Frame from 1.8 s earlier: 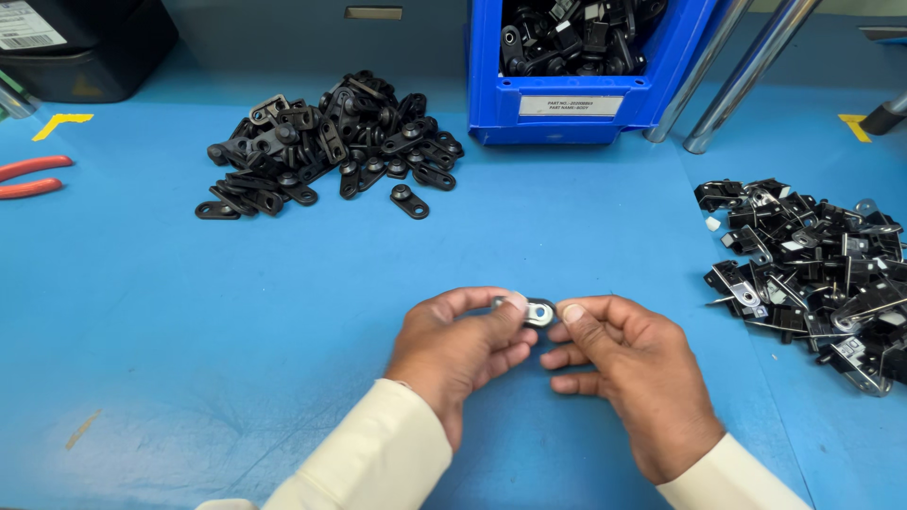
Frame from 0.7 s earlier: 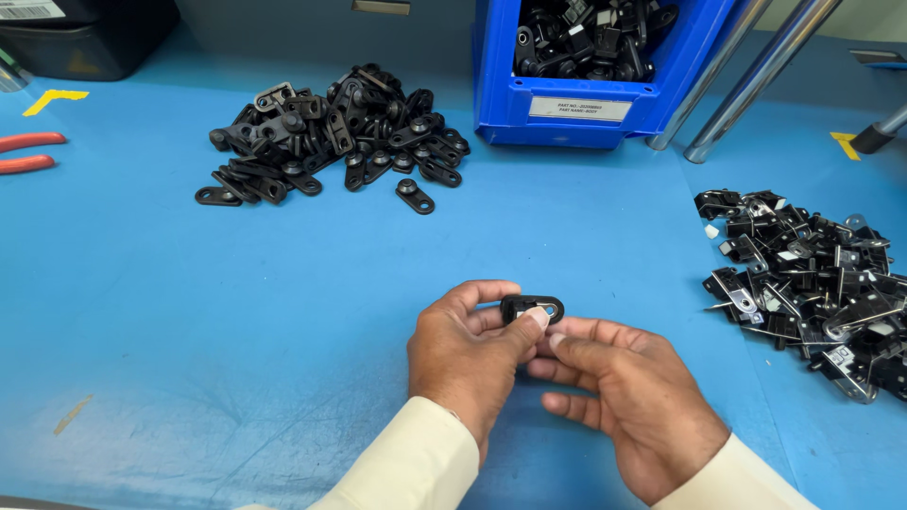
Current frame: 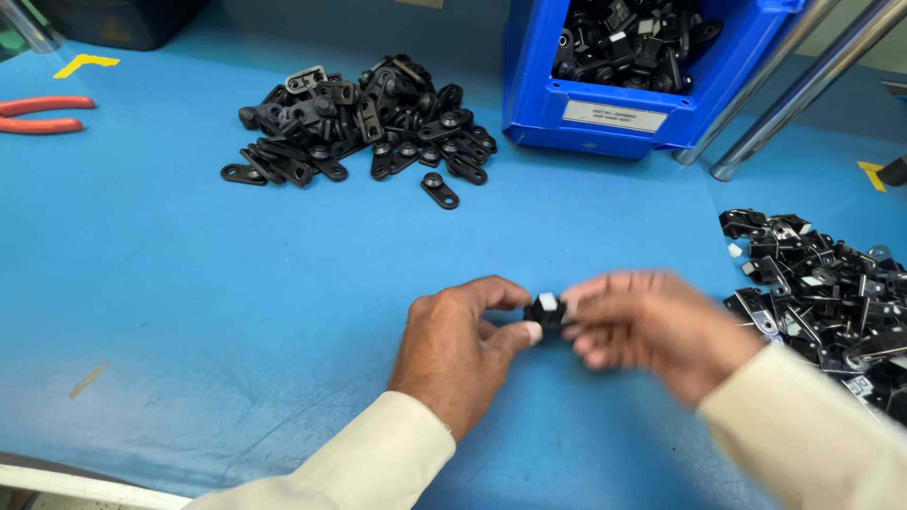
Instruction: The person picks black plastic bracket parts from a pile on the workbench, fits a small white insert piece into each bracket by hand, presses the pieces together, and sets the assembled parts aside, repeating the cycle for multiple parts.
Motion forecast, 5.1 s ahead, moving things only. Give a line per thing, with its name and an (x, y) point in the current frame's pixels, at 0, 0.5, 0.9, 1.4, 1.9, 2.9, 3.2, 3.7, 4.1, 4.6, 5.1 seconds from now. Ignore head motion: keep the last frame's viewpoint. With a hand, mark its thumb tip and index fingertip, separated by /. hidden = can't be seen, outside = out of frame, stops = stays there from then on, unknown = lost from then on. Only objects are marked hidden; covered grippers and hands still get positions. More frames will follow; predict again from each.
black oval plastic bracket: (441, 191) (441, 191) (436, 194) (527, 303) (512, 312) (528, 323) (532, 324) (536, 311) (533, 321) (528, 306) (544, 320)
metal clip with white insert: (755, 313) (754, 316) (754, 318) (652, 332) (625, 344) (546, 322) (543, 323) (550, 309) (544, 312) (540, 303) (550, 312)
left hand: (531, 328)/(522, 301) (420, 289)/(426, 277) (433, 192)/(426, 174) (511, 303)/(518, 257) (488, 296)/(480, 289) (509, 324)/(505, 329) (516, 329)/(506, 326) (529, 326)/(520, 299) (533, 319)/(506, 306) (525, 321)/(516, 290) (543, 327)/(530, 293)
right hand: (584, 292)/(572, 292) (635, 266)/(634, 249) (756, 330)/(789, 311) (632, 342)/(654, 321) (615, 350)/(628, 330) (537, 342)/(542, 304) (540, 340)/(533, 305) (546, 309)/(544, 308) (550, 302)/(543, 303) (535, 292)/(537, 283) (552, 300)/(544, 319)

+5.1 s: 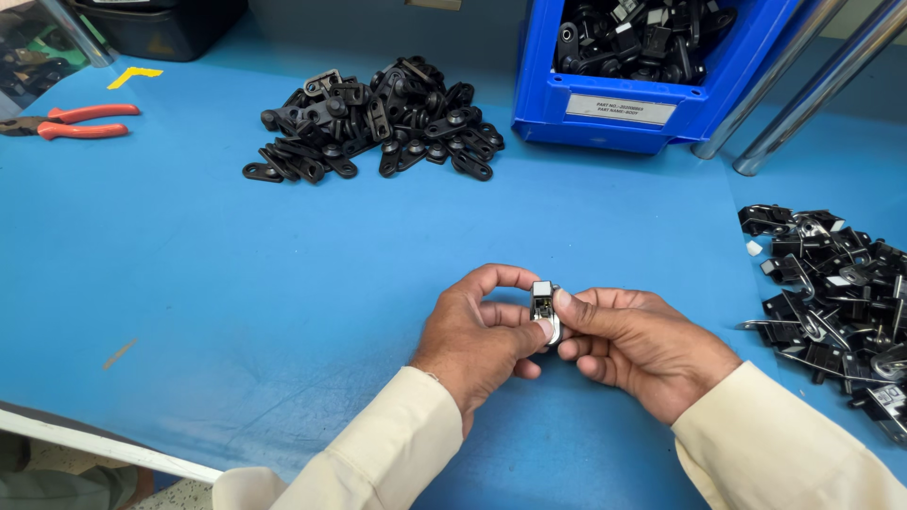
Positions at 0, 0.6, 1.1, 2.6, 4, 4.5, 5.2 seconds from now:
black oval plastic bracket: (546, 316) (534, 310) (528, 303) (569, 306) (558, 326) hidden hidden
metal clip with white insert: (544, 306) (533, 302) (525, 297) (579, 310) (561, 319) hidden hidden
black oval plastic bracket: (472, 167) (472, 167) (472, 167) (472, 167) (472, 167) (472, 167) (483, 200)
left hand: (549, 324)/(539, 290) (538, 320)/(524, 290) (538, 307)/(515, 282) (580, 305)/(570, 308) (547, 337)/(544, 323) (432, 267)/(439, 257) (471, 207)/(488, 195)
right hand: (564, 298)/(556, 317) (569, 315)/(561, 333) (566, 338)/(558, 317) (602, 314)/(586, 319) (594, 314)/(584, 322) (653, 188)/(652, 190) (747, 350)/(769, 329)

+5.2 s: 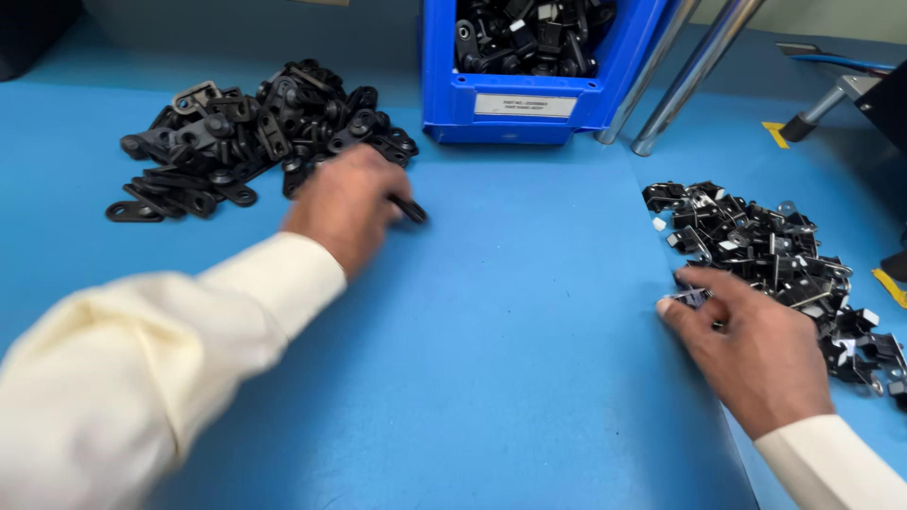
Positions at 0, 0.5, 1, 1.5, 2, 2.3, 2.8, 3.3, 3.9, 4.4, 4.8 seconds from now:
black oval plastic bracket: (405, 207) (515, 349) (505, 348) (527, 356) (516, 344) (518, 352) (522, 336) (521, 350) (511, 334) (531, 341) (522, 346)
metal clip with white insert: (692, 296) (603, 299) (598, 309) (552, 335) (533, 341) (532, 351) (537, 335) (529, 351) (520, 332) (532, 335) (528, 341)
left hand: (394, 215)/(409, 200) (508, 340)/(509, 324) (488, 341)/(480, 337) (496, 346)/(492, 351) (500, 343)/(494, 349) (501, 341)/(495, 344) (514, 351)/(514, 336) (496, 331)/(478, 308) (511, 345)/(496, 310) (543, 353)/(527, 316) (525, 356)/(513, 319)
right hand: (665, 312)/(679, 288) (642, 312)/(644, 293) (601, 322)/(608, 292) (552, 352)/(556, 322) (531, 350)/(538, 323) (529, 365)/(520, 323) (531, 336)/(530, 325) (523, 319)/(521, 322) (530, 313)/(530, 311) (541, 323)/(541, 344) (544, 326)/(537, 348)

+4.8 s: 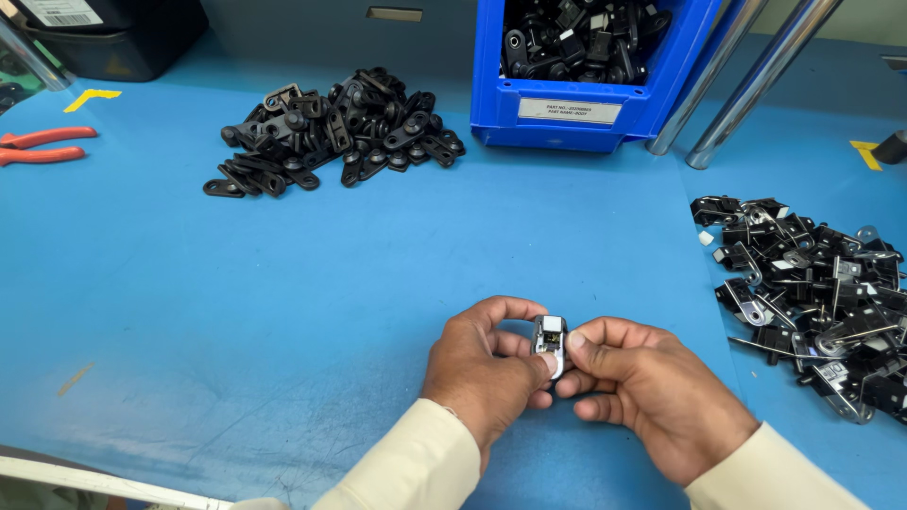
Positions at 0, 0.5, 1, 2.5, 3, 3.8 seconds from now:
black oval plastic bracket: (548, 348) (569, 331) (554, 314) (568, 323) (557, 322) (552, 314)
metal clip with white insert: (550, 340) (568, 320) (554, 305) (576, 325) (565, 328) (557, 308)
left hand: (551, 359)/(544, 323) (573, 344)/(570, 305) (566, 322)/(552, 289) (575, 310)/(560, 307) (564, 316)/(540, 299) (542, 333)/(536, 299)
right hand: (576, 334)/(567, 355) (588, 323)/(572, 348) (587, 338)/(570, 341) (616, 318)/(590, 337) (590, 333)/(572, 341) (590, 311)/(579, 314)

